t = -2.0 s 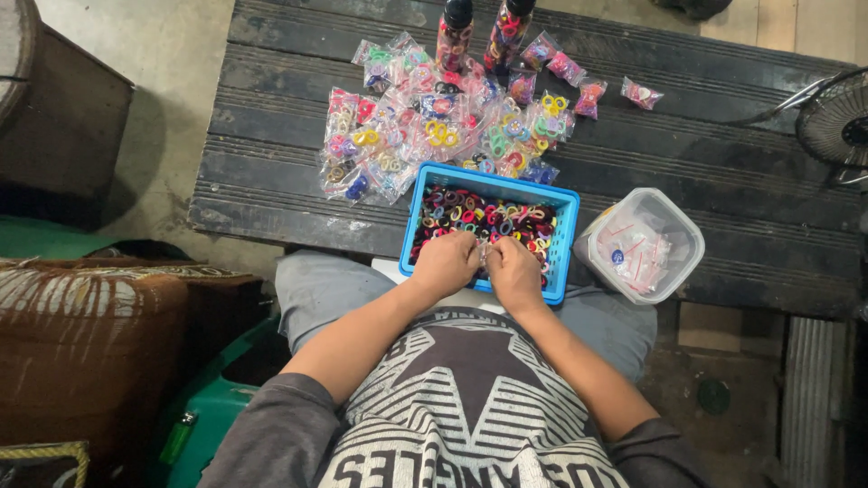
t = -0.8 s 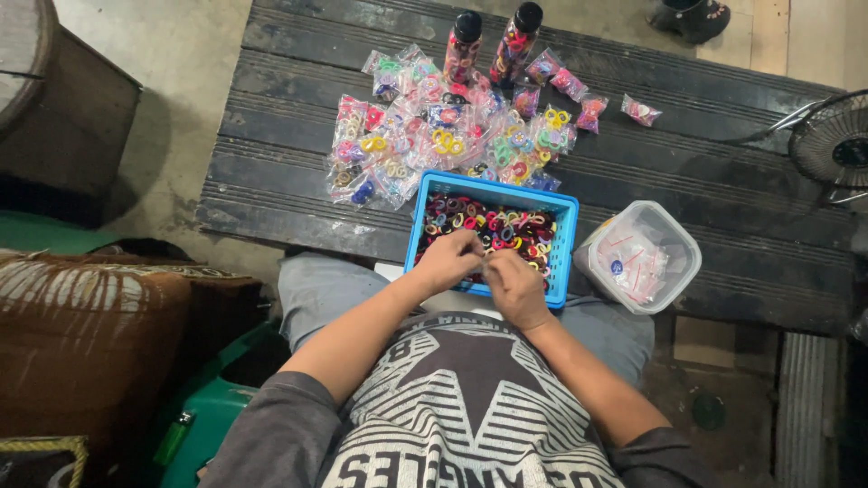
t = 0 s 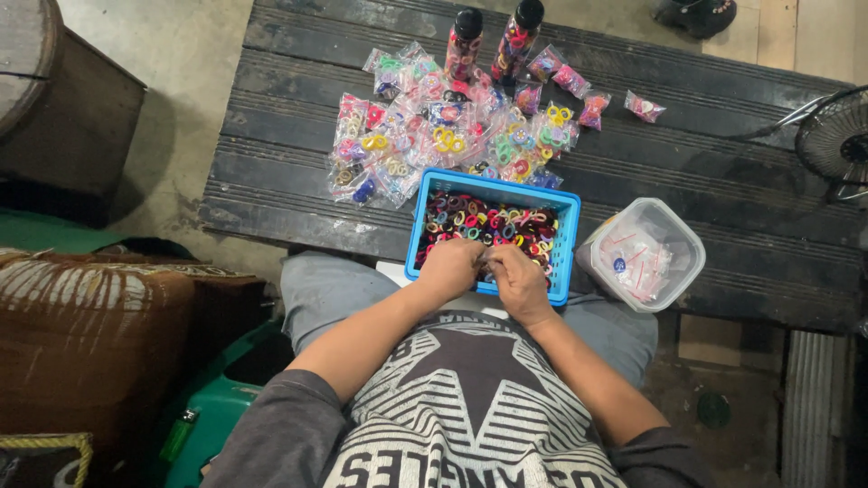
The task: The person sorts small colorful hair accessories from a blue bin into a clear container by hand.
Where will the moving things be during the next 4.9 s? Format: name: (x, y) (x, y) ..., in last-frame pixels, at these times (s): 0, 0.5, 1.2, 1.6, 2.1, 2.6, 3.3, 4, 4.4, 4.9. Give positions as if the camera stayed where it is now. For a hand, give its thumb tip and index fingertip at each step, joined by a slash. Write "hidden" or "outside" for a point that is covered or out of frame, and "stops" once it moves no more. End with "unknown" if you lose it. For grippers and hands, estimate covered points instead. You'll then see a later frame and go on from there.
small clear zip bag: (484, 258) (481, 262) hidden hidden (478, 258) (476, 259) (475, 257) (474, 256) (471, 244) (455, 230)
left hand: (479, 262)/(474, 263) (476, 262)/(480, 255) (475, 266)/(483, 247) (473, 262)/(471, 257) (478, 273)/(470, 256) (475, 275)/(470, 257) (477, 267)/(469, 254) (472, 268)/(467, 255) (482, 254)/(467, 245) (468, 236)/(456, 223)
right hand: (489, 260)/(485, 260) (472, 282)/(473, 261) (467, 297)/(468, 269) (470, 297)/(470, 266) (473, 292)/(470, 270) (472, 288)/(467, 270) (475, 286)/(470, 269) (474, 284)/(468, 267) (512, 251)/(506, 236) (516, 243)/(514, 230)

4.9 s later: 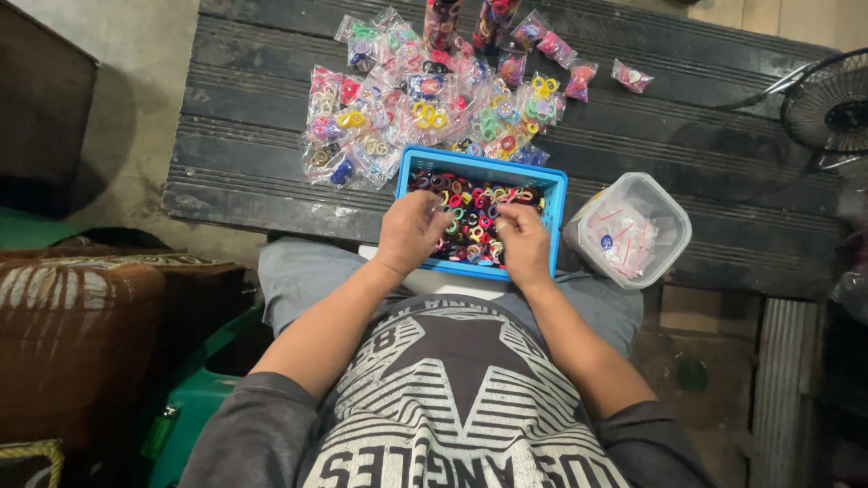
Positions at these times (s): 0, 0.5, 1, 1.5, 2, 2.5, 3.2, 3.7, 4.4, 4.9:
small clear zip bag: (437, 210) (424, 207) (446, 217) (451, 225) (451, 227) (449, 223) (434, 215) (441, 216) (448, 221) (448, 220)
small green hair tie: hidden hidden (481, 220) (458, 215) hidden hidden hidden hidden hidden hidden
small green hair tie: hidden hidden hidden hidden hidden hidden hidden (480, 219) (453, 215) hidden
left hand: (451, 216)/(438, 203) (440, 206)/(429, 195) (457, 228)/(443, 218) (457, 230)/(446, 216) (452, 233)/(445, 220) (448, 235)/(447, 213) (454, 219)/(439, 201) (458, 225)/(442, 206) (449, 227)/(441, 216) (453, 228)/(442, 219)
right hand: (501, 222)/(499, 209) (459, 247)/(457, 229) (483, 226)/(482, 221) (453, 228)/(454, 223) (448, 244)/(444, 234) (446, 241)/(443, 229) (454, 240)/(456, 223) (480, 224)/(480, 218) (442, 236)/(444, 232) (457, 234)/(457, 230)

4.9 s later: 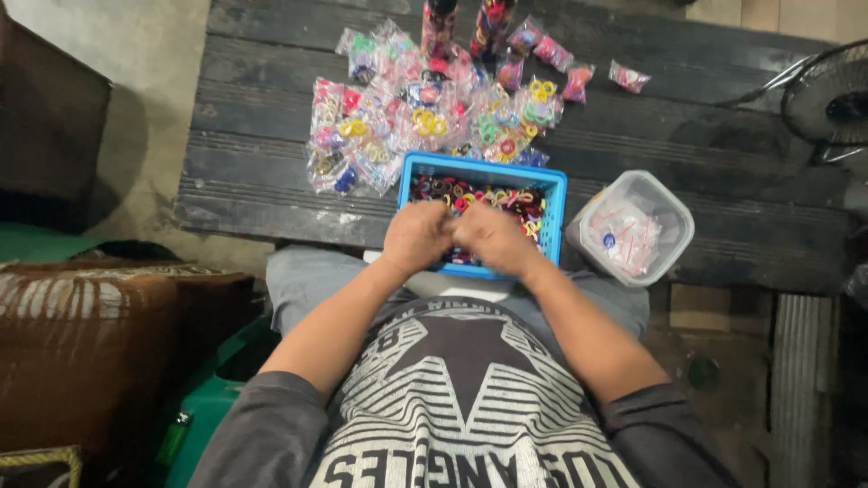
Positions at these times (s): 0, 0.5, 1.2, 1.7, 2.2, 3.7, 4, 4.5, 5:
small clear zip bag: (449, 222) (412, 202) (411, 203) (412, 216) (417, 211) (410, 216) (410, 215) (412, 215) (407, 195)
left hand: (454, 231)/(443, 222) (427, 195)/(424, 195) (426, 201)/(422, 197) (398, 181)/(414, 190) (411, 188)/(419, 191) (400, 181)/(416, 191) (402, 182)/(416, 190) (403, 184)/(416, 191) (422, 192)/(419, 194)
right hand: (458, 236)/(458, 232) (470, 260)/(458, 259) (513, 195)/(504, 186) (439, 226)/(431, 206) (463, 260)/(466, 259) (441, 242)/(437, 235) (471, 225)/(469, 222) (449, 244)/(448, 239) (476, 228)/(480, 215)

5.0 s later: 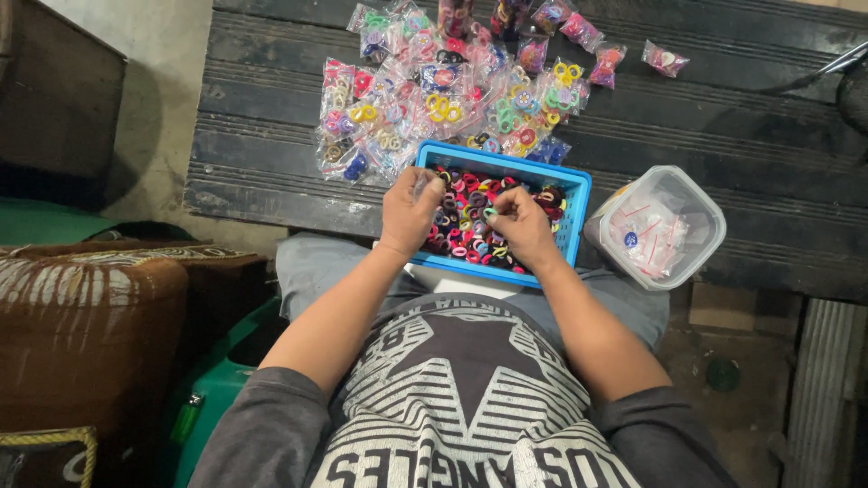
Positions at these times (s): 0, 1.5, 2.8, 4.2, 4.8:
small clear zip bag: (422, 184) (427, 194) (428, 202) (444, 196) (469, 219)
left hand: (437, 182)/(434, 183) (430, 173)/(434, 179) (428, 170)/(435, 183) (474, 211)/(452, 194) (468, 220)/(460, 216)
right hand: (493, 219)/(497, 206) (460, 214)/(451, 202) (502, 210)/(495, 199) (498, 215)/(501, 203) (471, 224)/(471, 218)

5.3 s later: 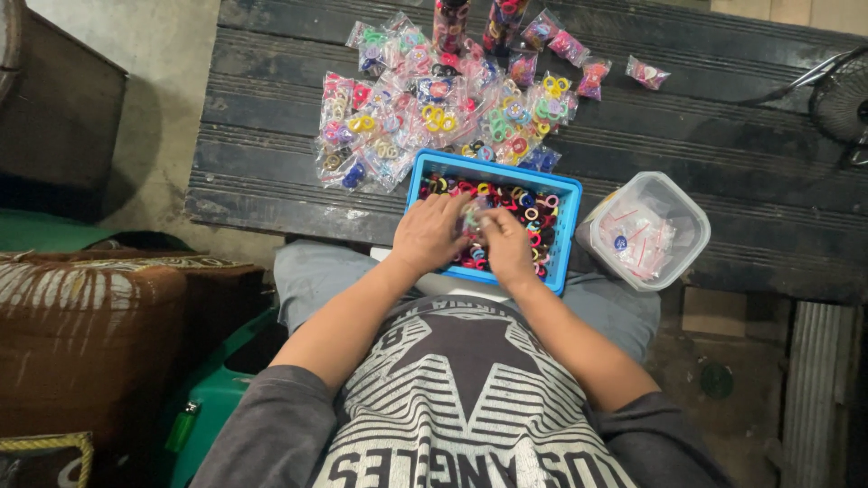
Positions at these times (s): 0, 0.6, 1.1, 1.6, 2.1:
small clear zip bag: (472, 218) (469, 218) (462, 219) (410, 112) hidden
left hand: (466, 240)/(468, 197) (474, 238)/(470, 196) (459, 207)/(454, 206) (424, 125)/(410, 125) (463, 237)/(457, 204)
right hand: (481, 222)/(472, 218) (484, 225)/(480, 216) (486, 233)/(486, 218) (474, 246)/(474, 233) (488, 238)/(481, 229)

